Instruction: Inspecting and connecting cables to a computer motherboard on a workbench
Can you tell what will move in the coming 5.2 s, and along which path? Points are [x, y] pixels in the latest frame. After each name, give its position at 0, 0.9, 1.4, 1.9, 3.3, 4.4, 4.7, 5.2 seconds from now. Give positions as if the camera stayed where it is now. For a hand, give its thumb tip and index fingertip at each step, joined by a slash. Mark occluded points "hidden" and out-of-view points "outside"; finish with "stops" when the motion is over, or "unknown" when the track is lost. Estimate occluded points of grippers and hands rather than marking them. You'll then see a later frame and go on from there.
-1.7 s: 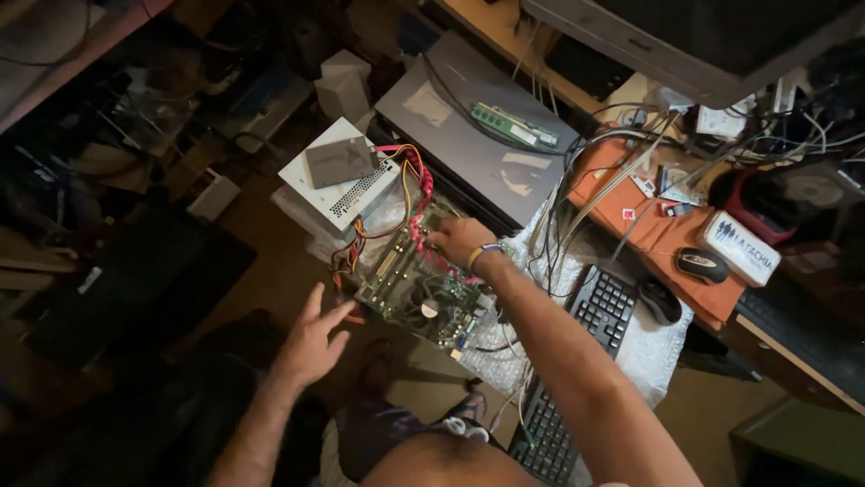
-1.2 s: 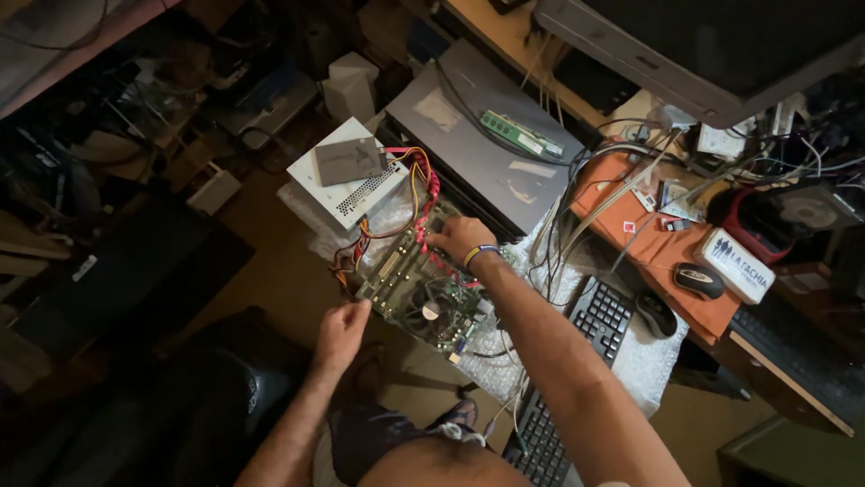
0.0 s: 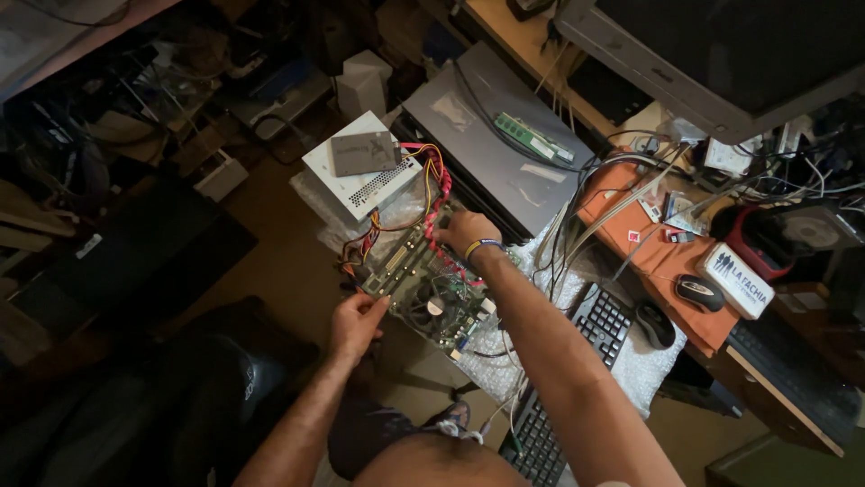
green RAM stick: [408, 271] [408, 271] [408, 271] [408, 271] [415, 266] [552, 131] [533, 135] [535, 128]
left hand: [387, 301]/[381, 303] [378, 294]/[379, 304] [379, 292]/[380, 304] [378, 293]/[381, 304] [390, 292]/[383, 294] [385, 320]/[385, 312] [368, 328]/[368, 319] [378, 308]/[378, 301]
right hand: [427, 236]/[452, 239] [423, 228]/[443, 232] [428, 224]/[440, 225] [419, 223]/[444, 222] [438, 273]/[448, 268] [582, 145]/[580, 149] [561, 146]/[562, 148] [578, 131]/[582, 141]

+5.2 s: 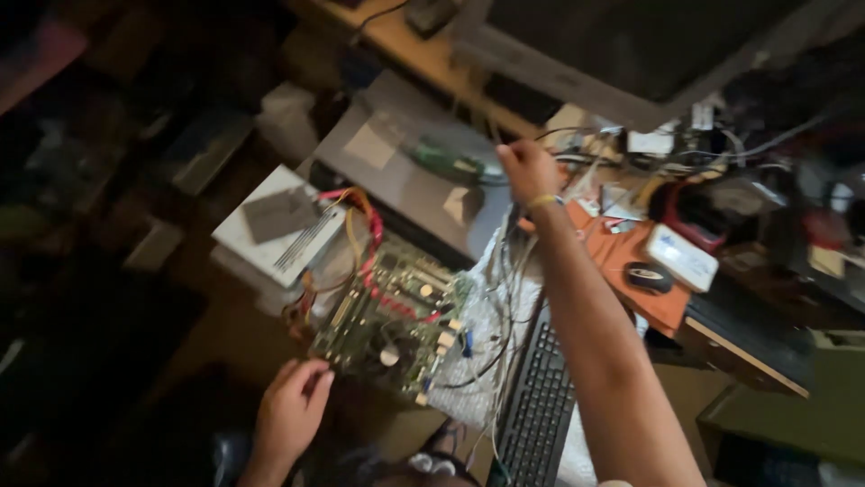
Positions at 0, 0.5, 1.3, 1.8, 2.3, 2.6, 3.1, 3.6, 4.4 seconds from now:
green RAM stick: [351, 319] [351, 319] [349, 329] [406, 346] [464, 160] [454, 160] stops
left hand: [328, 376]/[327, 368] [358, 337]/[347, 338] [344, 401]/[335, 403] [388, 397]/[380, 375] [310, 396]/[303, 375] [309, 403]/[306, 385] [336, 379]/[330, 361] [391, 341]/[386, 320] [396, 305]/[389, 295]
right hand: [501, 147]/[507, 155] [488, 310]/[492, 310] [407, 394]/[404, 371] [432, 363]/[440, 360] [492, 167]/[498, 174] [483, 166]/[493, 174] [419, 249]/[424, 244] [392, 245]/[394, 244] [393, 240]/[393, 243]

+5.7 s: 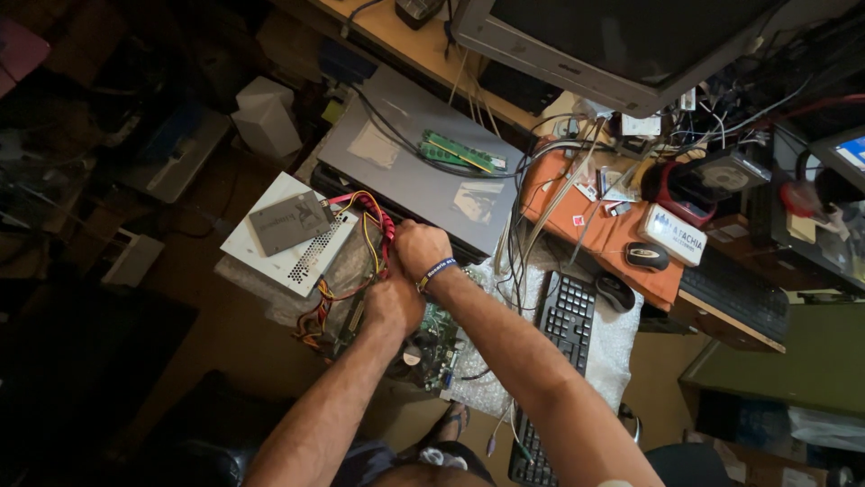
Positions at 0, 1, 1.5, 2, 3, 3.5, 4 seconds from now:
thin pale switch wire: hidden [529, 294] [683, 345] [645, 334] [569, 306] stops
gray SSD drive: [288, 222] [288, 222] [288, 222] [288, 222] [288, 222] [288, 222] [307, 216]
left hand: [408, 288]/[403, 291] [477, 317]/[475, 286] [565, 338]/[557, 341] [580, 336]/[583, 350] [462, 381]/[470, 371] [298, 272]/[292, 255] [316, 242]/[309, 187]
right hand: [404, 238]/[404, 242] [560, 280]/[560, 275] [797, 326]/[796, 322] [716, 365]/[714, 375] [633, 376]/[629, 376] [512, 297]/[511, 287] [421, 236]/[418, 225]

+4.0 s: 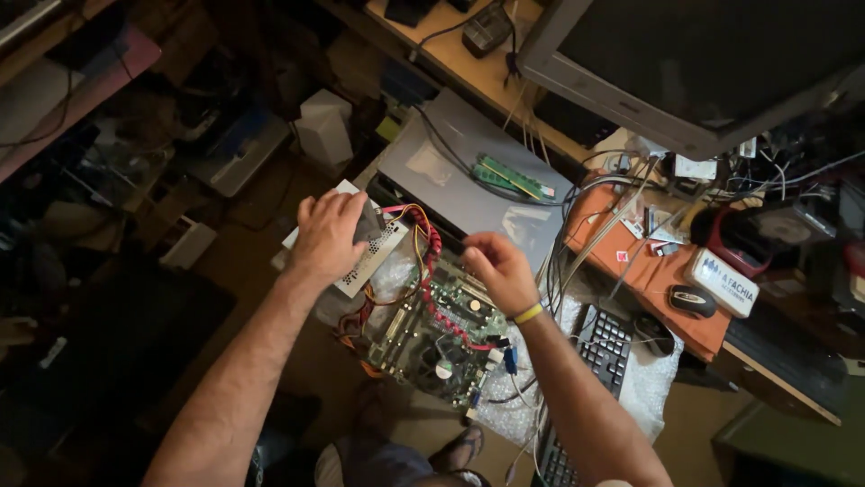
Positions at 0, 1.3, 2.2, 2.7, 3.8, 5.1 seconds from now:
green motherboard with fan: [437, 331] [437, 331] [437, 331] [442, 329] [450, 317] [516, 388]
coiled red SATA cable: [427, 226] [441, 233] [484, 254] stops
gray SSD drive: [357, 222] [359, 224] [339, 235] [326, 242] stops
multicolored power supply cable: [416, 243] [417, 219] [397, 233] stops
left hand: [363, 247]/[364, 194] [367, 245]/[369, 193] [351, 257]/[340, 213] [338, 353]/[336, 345] [360, 348]/[359, 362] [407, 379]/[458, 327]
right hand: [467, 253]/[464, 241] [435, 193]/[431, 182] [523, 317]/[528, 299] [423, 410]/[439, 350] [457, 385]/[466, 314] outside

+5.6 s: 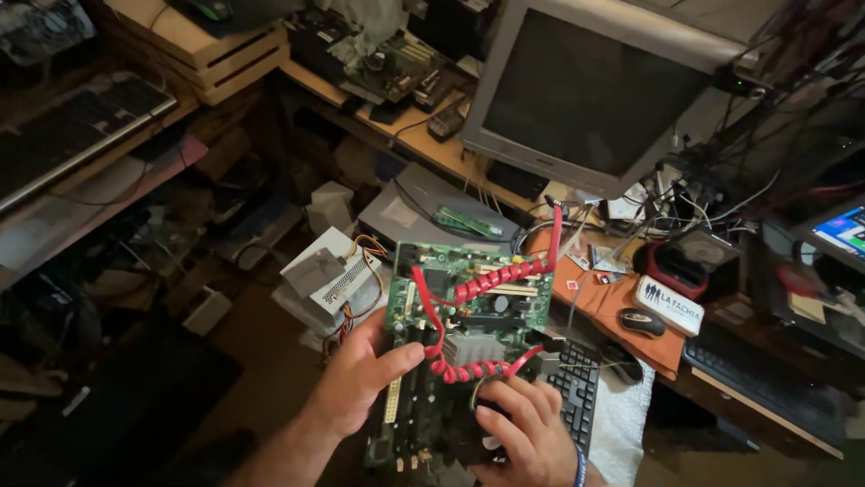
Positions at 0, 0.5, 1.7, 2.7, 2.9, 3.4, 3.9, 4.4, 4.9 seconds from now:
green motherboard with fan: [459, 354] [450, 360] [445, 318] [448, 321] [453, 316] [453, 313] [444, 311] [431, 338] [430, 337]
coiled red SATA cable: [514, 272] [514, 272] [451, 368] [476, 337] [477, 325] [475, 348] [483, 297] hidden hidden
coiled red SATA cable: [453, 368] [453, 368] [453, 368] [453, 368] [453, 368] [453, 368] [453, 368] [472, 326] [482, 331]
left hand: [422, 350]/[429, 318] [431, 341]/[432, 324] [417, 363]/[416, 337] [431, 343]/[436, 325] [439, 339]/[440, 312] [444, 338]/[444, 303] [460, 335]/[452, 294] [456, 333]/[461, 280] [452, 343]/[461, 295]
right hand: [472, 454]/[482, 404] [460, 455]/[463, 404] [441, 366]/[451, 352] [455, 338]/[459, 333] [460, 330]/[466, 324] [474, 317]/[475, 307] [484, 291]/[477, 287] [467, 306]/[465, 305] [466, 321]/[467, 319]

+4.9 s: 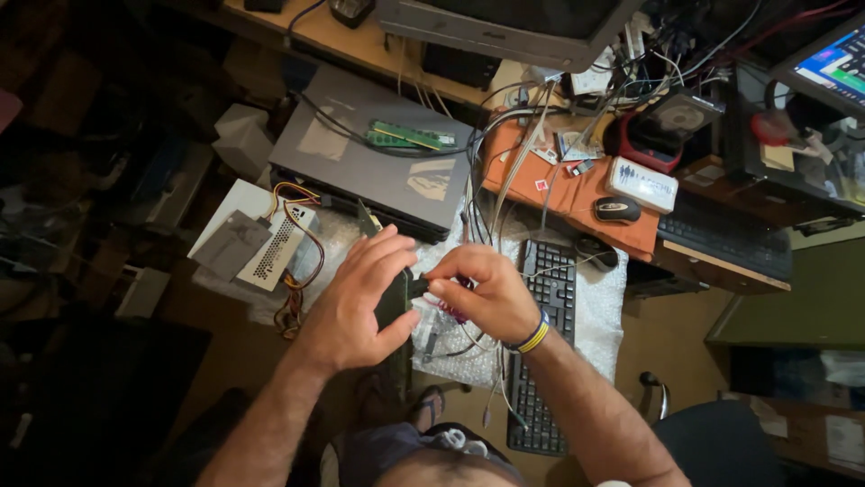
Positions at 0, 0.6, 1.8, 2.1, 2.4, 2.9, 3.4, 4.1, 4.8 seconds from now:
green motherboard with fan: [392, 304] [399, 302] [393, 304] [394, 301] [390, 302] [388, 309] [379, 315] [370, 313] [355, 291]
coiled red SATA cable: [453, 300] [443, 289] [452, 272] [439, 259] [430, 268] [454, 294] [556, 318] [429, 379] [429, 379]
left hand: [420, 316]/[418, 256] [425, 321]/[426, 264] [403, 311]/[407, 251] [405, 324]/[412, 261] [409, 331]/[416, 266] [394, 336]/[409, 276] [374, 346]/[380, 274] [405, 373]/[344, 301] [345, 340]/[338, 336]
right hand: [431, 286]/[431, 282] [437, 288]/[436, 287] [459, 270]/[453, 271] [415, 305]/[410, 295] [412, 316]/[406, 304] [443, 295]/[447, 289] [596, 259]/[580, 260] [382, 342]/[385, 289] [451, 334]/[448, 313]

